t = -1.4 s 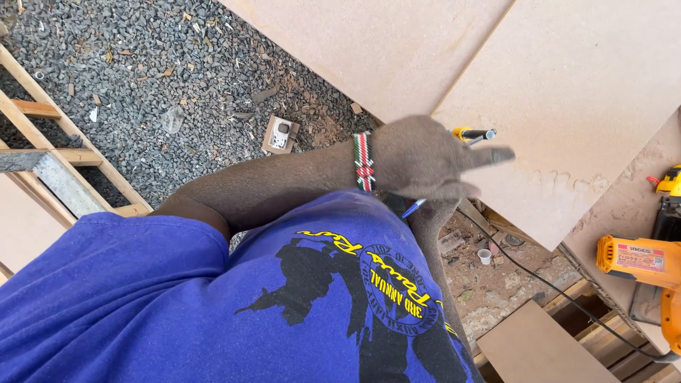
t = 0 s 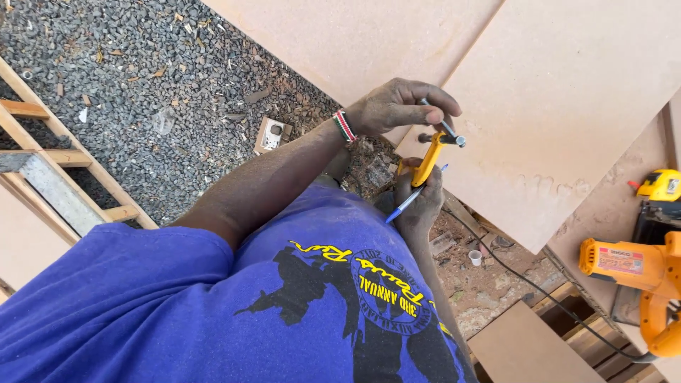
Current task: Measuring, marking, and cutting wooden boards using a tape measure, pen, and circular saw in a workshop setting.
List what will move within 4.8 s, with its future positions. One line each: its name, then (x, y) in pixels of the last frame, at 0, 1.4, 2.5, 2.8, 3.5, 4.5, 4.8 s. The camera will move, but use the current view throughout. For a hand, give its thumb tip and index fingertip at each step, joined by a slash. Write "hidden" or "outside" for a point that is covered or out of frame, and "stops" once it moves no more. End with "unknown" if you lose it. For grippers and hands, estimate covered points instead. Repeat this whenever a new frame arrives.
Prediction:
yellow C-clamp: (430, 157) (426, 158) (426, 158) (426, 158) (426, 158) (405, 154) hidden
blue ballpoint pen: (411, 198) (568, 214) (567, 219) (565, 218) (564, 216) (393, 179) (378, 172)
long MDF board: (559, 106) (572, 71) (572, 74) (572, 74) (547, 99) stops
left hand: (441, 115)/(461, 109) (475, 37)/(501, 6) (475, 39)/(503, 7) (476, 37)/(502, 8) (434, 10)/(454, 25) (474, 168)/(459, 159) (459, 162)/(461, 156)
right hand: (408, 173)/(410, 169) (579, 194)/(556, 217) (576, 196)/(550, 217) (576, 196)/(551, 219) (572, 203)/(594, 215) (385, 155)/(392, 153) (385, 154)/(392, 145)

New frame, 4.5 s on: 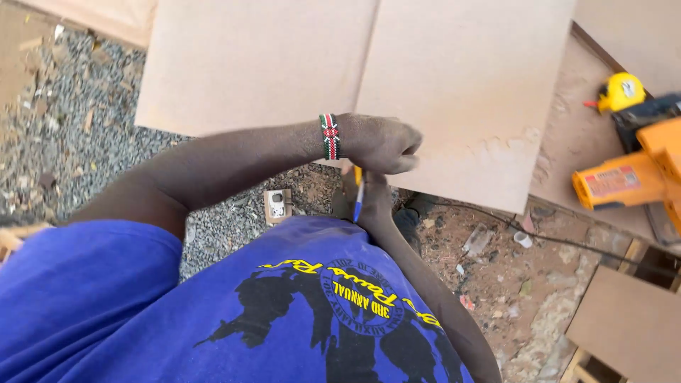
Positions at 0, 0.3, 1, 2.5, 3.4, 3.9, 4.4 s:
yellow C-clamp: (358, 173) hidden hidden (398, 167) (444, 126) (497, 126) (497, 126)
blue ballpoint pen: (360, 200) (351, 198) (344, 214) (426, 199) (490, 132) (564, 102) (532, 84)
long MDF board: (463, 74) (463, 74) (463, 74) (444, 35) (409, 33) (444, 74) (444, 74)
smaller MDF board: (255, 53) (255, 53) (255, 53) (260, 106) (291, 199) (333, 224) (351, 227)
left hand: (415, 160)/(402, 158) (394, 162)/(400, 155) (391, 185)/(372, 186) (157, 147)/(166, 177) (234, 286)/(245, 287) (300, 325)/(306, 329) (319, 334)/(331, 334)
right hand: (341, 182)/(350, 177) (350, 180)/(353, 170) (369, 163)/(367, 161) (377, 176)/(375, 146) (439, 134)/(424, 131) (556, 99)/(578, 85) (525, 121)/(517, 119)

